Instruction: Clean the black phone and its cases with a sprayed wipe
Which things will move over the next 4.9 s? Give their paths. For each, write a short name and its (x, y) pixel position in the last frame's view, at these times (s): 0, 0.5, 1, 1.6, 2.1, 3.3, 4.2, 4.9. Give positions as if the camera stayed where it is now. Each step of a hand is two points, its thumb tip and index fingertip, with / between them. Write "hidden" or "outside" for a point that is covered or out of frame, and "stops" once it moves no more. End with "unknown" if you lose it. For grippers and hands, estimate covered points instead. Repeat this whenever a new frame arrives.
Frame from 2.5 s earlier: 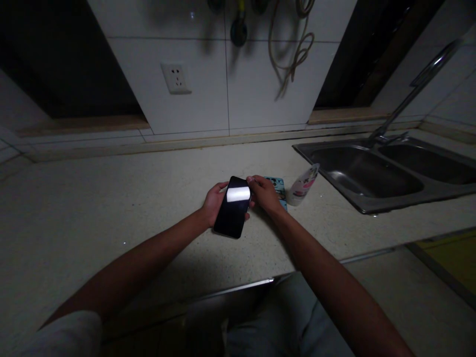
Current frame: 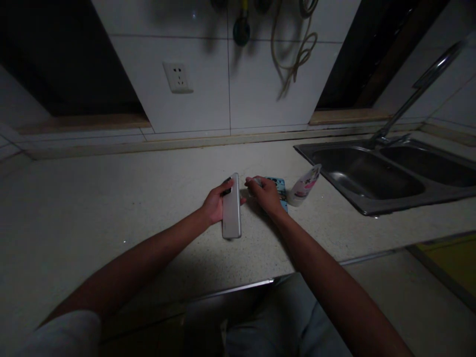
left hand: (234, 182)/(234, 184) (235, 183)/(240, 182) (236, 184)/(242, 184) (236, 184)/(242, 185) (238, 185)/(244, 186) stops

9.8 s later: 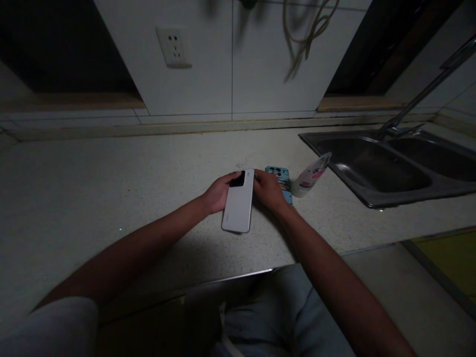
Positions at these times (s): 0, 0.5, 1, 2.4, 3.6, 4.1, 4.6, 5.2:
small white wipe: hidden hidden (259, 176) (250, 168) stops
right hand: (248, 177)/(244, 183) (248, 177)/(244, 182) (249, 175)/(251, 185) (249, 167)/(247, 162) (250, 169)/(251, 164) (248, 169)/(249, 164) stops

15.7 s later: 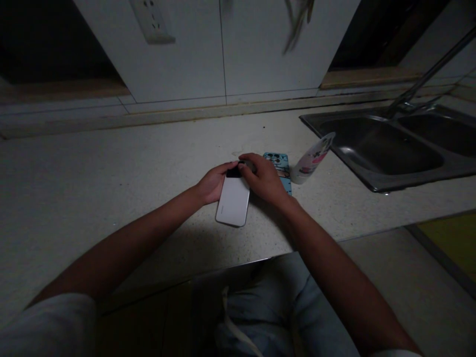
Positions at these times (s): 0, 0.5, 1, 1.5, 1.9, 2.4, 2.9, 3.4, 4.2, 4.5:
smartphone with white back and black screen: (234, 195) (232, 196) (233, 196) (235, 195) (235, 194) (235, 194) (234, 193) (240, 187) (241, 189) (241, 182)
small white wipe: (249, 166) (249, 166) (249, 166) (249, 165) (252, 160) (245, 157) (239, 175) (234, 194) (231, 185) (230, 182)
left hand: (239, 164)/(243, 167) (239, 165)/(242, 167) (238, 165)/(242, 168) (240, 166)/(242, 167) (240, 165)/(243, 166) (238, 165)/(242, 165) (234, 164)/(238, 166) (232, 160)/(244, 161) (227, 160)/(233, 158) (226, 158)/(244, 158)
right hand: (240, 166)/(234, 160) (240, 166)/(235, 160) (241, 165)/(236, 160) (241, 164)/(238, 159) (245, 158)/(245, 157) (250, 163)/(239, 150) (235, 189)/(218, 178) (255, 212)/(226, 199) (228, 167)/(221, 168) (227, 204)/(214, 201)

